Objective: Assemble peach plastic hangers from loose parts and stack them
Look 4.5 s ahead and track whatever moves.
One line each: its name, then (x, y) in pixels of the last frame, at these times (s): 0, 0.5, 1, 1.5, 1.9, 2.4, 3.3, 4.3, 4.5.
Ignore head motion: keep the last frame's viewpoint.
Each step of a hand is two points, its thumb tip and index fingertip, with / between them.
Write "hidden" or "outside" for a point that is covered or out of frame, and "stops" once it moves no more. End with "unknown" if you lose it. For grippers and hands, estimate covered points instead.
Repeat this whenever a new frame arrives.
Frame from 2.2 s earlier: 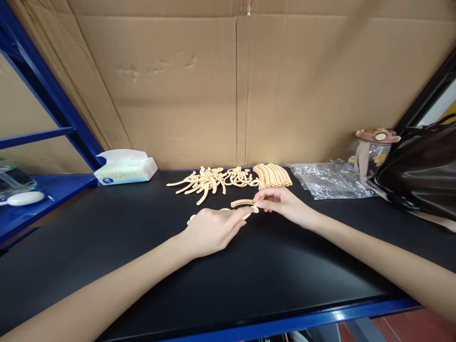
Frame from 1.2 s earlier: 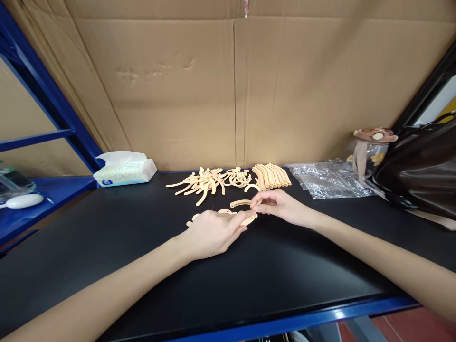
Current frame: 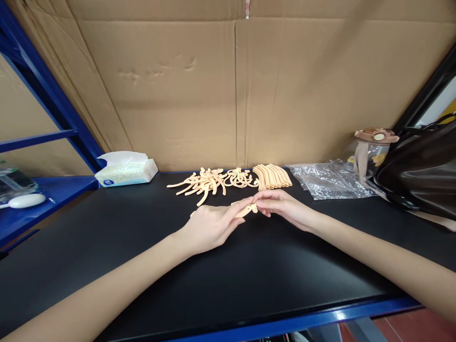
peach plastic hanger hook: (258, 183) (258, 186) (258, 185) (259, 184) (256, 182) (250, 186) (220, 185) (234, 188) (236, 188)
peach curved hanger arm: (243, 212) (245, 217) (245, 219) (242, 216) (240, 216) (233, 221) (204, 225) (207, 229) (208, 228)
peach curved hanger arm: (246, 201) (246, 201) (246, 201) (246, 201) (246, 201) (246, 201) (253, 202) (252, 213) (252, 213)
left hand: (240, 219)/(251, 199) (241, 224)/(254, 204) (241, 224)/(250, 210) (241, 221)/(246, 207) (241, 221)/(244, 214) (255, 222)/(247, 228) (227, 194)/(229, 190) (236, 200)/(242, 202) (239, 201)/(244, 202)
right hand: (257, 205)/(254, 208) (255, 209)/(254, 213) (254, 209)/(252, 212) (253, 206)/(252, 209) (254, 208)/(251, 210) (253, 214)/(249, 217) (262, 199)/(253, 198) (250, 216)/(251, 215) (250, 215)/(253, 217)

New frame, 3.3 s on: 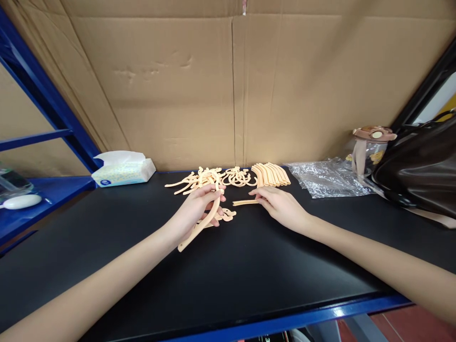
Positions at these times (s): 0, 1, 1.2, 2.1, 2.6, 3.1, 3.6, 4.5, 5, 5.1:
peach plastic hanger hook: (217, 184) (232, 187) (233, 187) (237, 188) (238, 187) (240, 187) (242, 189) (239, 189) (257, 199) (257, 199)
peach curved hanger arm: (202, 225) (204, 229) (205, 228) (208, 229) (211, 228) (219, 226) (225, 220) (242, 212) (260, 221) (260, 219)
peach curved hanger arm: (251, 201) (250, 212) (250, 212) (249, 215) (247, 217) (247, 222) (249, 219) (248, 184) (256, 193) (256, 193)
left hand: (225, 194)/(227, 190) (234, 200)/(240, 201) (236, 200)/(241, 202) (237, 204)/(241, 208) (238, 206)/(243, 209) (240, 210)/(244, 213) (243, 215)/(240, 226) (240, 220)/(228, 227) (242, 224)/(242, 222) (241, 222)/(242, 218)
right hand: (260, 198)/(251, 197) (248, 215)/(249, 215) (248, 215)/(251, 216) (248, 216)/(251, 217) (247, 219)/(255, 224) (243, 223)/(262, 228) (245, 221)/(270, 226) (253, 208)/(245, 201) (269, 196)/(263, 194) (270, 197)/(262, 195)

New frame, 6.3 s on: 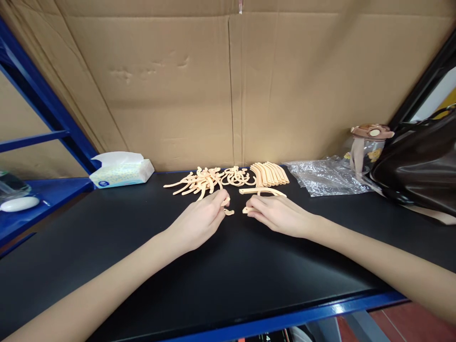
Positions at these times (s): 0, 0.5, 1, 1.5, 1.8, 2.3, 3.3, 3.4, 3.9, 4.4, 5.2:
peach plastic hanger hook: (265, 193) (259, 190) (258, 190) (256, 191) (252, 194) (254, 196) (247, 192) (246, 190) (254, 181) (254, 183) (248, 189)
peach curved hanger arm: (251, 211) (247, 215) (247, 218) (247, 222) (247, 222) (249, 219) (254, 219) (254, 221) (257, 217) (261, 221) (262, 215)
peach curved hanger arm: (263, 190) (259, 186) (260, 183) (258, 188) (256, 190) (258, 194) (249, 185) (249, 183) (256, 174) (258, 178) (253, 183)
peach hanger end extension: (226, 203) (229, 212) (233, 219) (233, 224) (232, 225) (233, 222) (231, 226) (232, 228) (235, 207) (238, 204) (235, 202)
left hand: (222, 209)/(225, 213) (235, 222)/(228, 219) (246, 226)/(230, 229) (242, 228)/(228, 232) (242, 229)/(231, 230) (248, 234)/(229, 226) (229, 228)/(230, 231) (228, 230)/(231, 233) (225, 215)/(238, 222) (243, 236)/(242, 239) (231, 236)/(257, 233)
right hand: (250, 213)/(253, 214) (248, 219)/(244, 216) (248, 223)/(246, 221) (247, 225)/(247, 225) (245, 225)/(248, 226) (246, 224)/(250, 226) (257, 193)/(255, 195) (256, 193)/(254, 195) (262, 185)/(261, 186) (262, 185)/(262, 192) (260, 197)/(258, 200)

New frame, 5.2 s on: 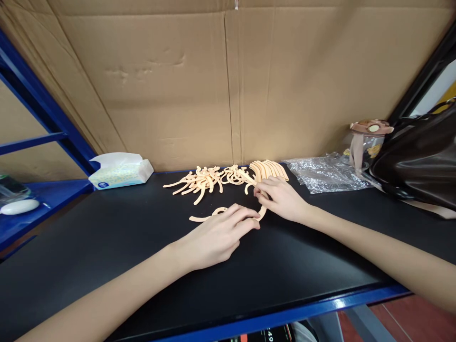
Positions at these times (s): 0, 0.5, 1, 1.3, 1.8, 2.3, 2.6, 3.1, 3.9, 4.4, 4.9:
peach plastic hanger hook: (247, 187) (241, 199) (239, 197) (233, 196) (224, 202) (222, 200) (224, 204) (224, 213) hidden hidden hidden
peach curved hanger arm: (261, 213) (240, 211) (232, 210) (224, 211) (221, 190) (220, 188) (222, 193) (223, 202) (218, 203) (225, 196) (227, 194)
peach curved hanger arm: (252, 181) (240, 191) (245, 193) (241, 202) (223, 218) (224, 209) (228, 212) (228, 227) (237, 228) (238, 212) (238, 209)
peach hanger end extension: (234, 200) (233, 199) (231, 193) (228, 192) (226, 189) (227, 195) (227, 198) (228, 203) hidden hidden hidden
peach hanger end extension: (216, 212) (216, 212) (216, 212) (216, 212) (216, 212) (216, 212) (247, 206) (258, 212) (253, 198) stops
left hand: (231, 234)/(257, 231) (227, 205)/(227, 190) (225, 196)/(222, 190) (231, 202)/(227, 197) (214, 198)/(218, 183) (213, 198)/(217, 184) (213, 201)/(217, 193) (218, 206)/(222, 203) (245, 235)/(239, 229) (240, 214)/(236, 217) (240, 214)/(238, 217)
right hand: (259, 195)/(258, 198) (253, 208)/(252, 211) (247, 212)/(246, 213) (246, 220)/(235, 212) (246, 224)/(232, 207) (247, 225)/(230, 199) (254, 213)/(241, 182) (263, 206)/(250, 205) (259, 201)/(261, 202) (256, 200)/(255, 207) (253, 205)/(258, 212)

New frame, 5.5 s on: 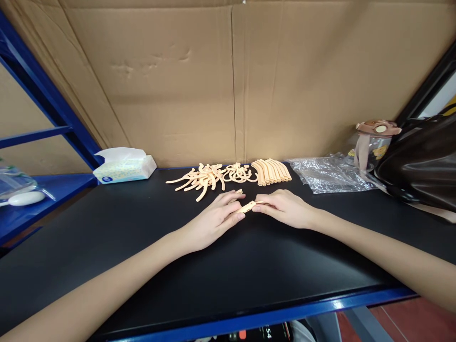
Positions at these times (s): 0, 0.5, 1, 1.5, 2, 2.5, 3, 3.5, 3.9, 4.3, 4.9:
peach plastic hanger hook: hidden hidden hidden (229, 204) (228, 205) (229, 203) (236, 210) (240, 208) (245, 214) (241, 212) (236, 201)
peach curved hanger arm: (235, 193) (238, 194) (236, 193) hidden hidden hidden (232, 200) (225, 215) (247, 229) (246, 226) (245, 216)
peach curved hanger arm: (244, 209) (245, 210) (239, 218) (238, 230) (238, 236) (231, 228) (238, 224) (246, 221) (258, 210) (250, 204) (246, 191)
peach hanger end extension: hidden hidden hidden hidden hidden hidden hidden (233, 205) (237, 215) (232, 217) (229, 210)
peach hanger end extension: (259, 202) (258, 207) (266, 214) (241, 214) (239, 220) (245, 226) (251, 214) (247, 206) (245, 205) (234, 206) (229, 197)
left hand: (244, 215)/(247, 220) (243, 216)/(246, 224) (243, 225)/(240, 220) (240, 241)/(237, 187) (230, 243)/(233, 184) (233, 240)/(234, 182) (236, 236)/(240, 186) (225, 209)/(241, 196) (236, 226)/(247, 201) (239, 229)/(242, 193) (239, 223)/(239, 186)
right hand: (253, 208)/(264, 214) (256, 210)/(266, 212) (261, 217)/(268, 218) (256, 224)/(256, 235) (253, 234)/(252, 239) (258, 237)/(242, 239) (258, 223)/(245, 221) (257, 204)/(253, 202) (260, 200)/(250, 202) (253, 199)/(251, 197) (254, 195)/(260, 204)

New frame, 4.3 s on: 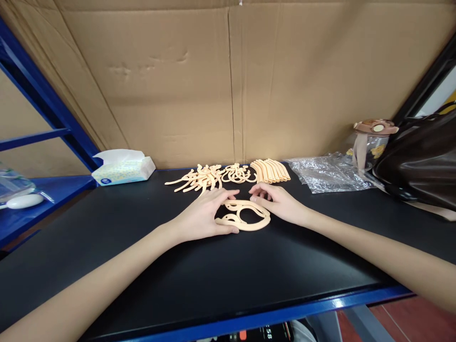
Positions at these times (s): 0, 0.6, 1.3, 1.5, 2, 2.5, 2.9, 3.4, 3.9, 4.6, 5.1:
peach plastic hanger hook: (239, 212) (235, 201) (234, 201) (234, 202) (234, 202) (234, 201) (206, 191) (176, 212) (177, 213) (177, 210) (179, 210)
peach curved hanger arm: (245, 226) (243, 217) (242, 217) (242, 218) (242, 219) (242, 217) (215, 201) (184, 223) (184, 224) (185, 221) (181, 222)
peach curved hanger arm: (249, 204) (244, 191) (244, 191) (244, 192) (244, 192) (244, 191) (216, 180) (187, 202) stops
peach hanger end extension: (231, 218) (228, 211) (226, 211) (226, 212) (227, 213) (227, 211) (199, 198) (167, 218) stops
peach hanger end extension: (232, 206) (228, 198) (227, 198) (227, 200) (227, 201) (228, 199) (200, 188) (169, 207) (171, 208) (171, 206) (174, 206)
left hand: (237, 230)/(240, 194) (237, 224)/(237, 186) (235, 221)/(238, 189) (235, 222)/(238, 190) (236, 224)/(240, 194) (235, 220)/(239, 192) (206, 207)/(213, 180) (171, 226)/(186, 206) (174, 228)/(190, 204) (174, 223)/(185, 192) (184, 200)/(186, 185)
right hand: (251, 200)/(249, 197) (252, 195)/(258, 204) (251, 197)/(254, 204) (251, 197)/(254, 204) (251, 197)/(256, 205) (251, 195)/(256, 204) (256, 188)/(253, 197) (252, 196)/(251, 202) stops

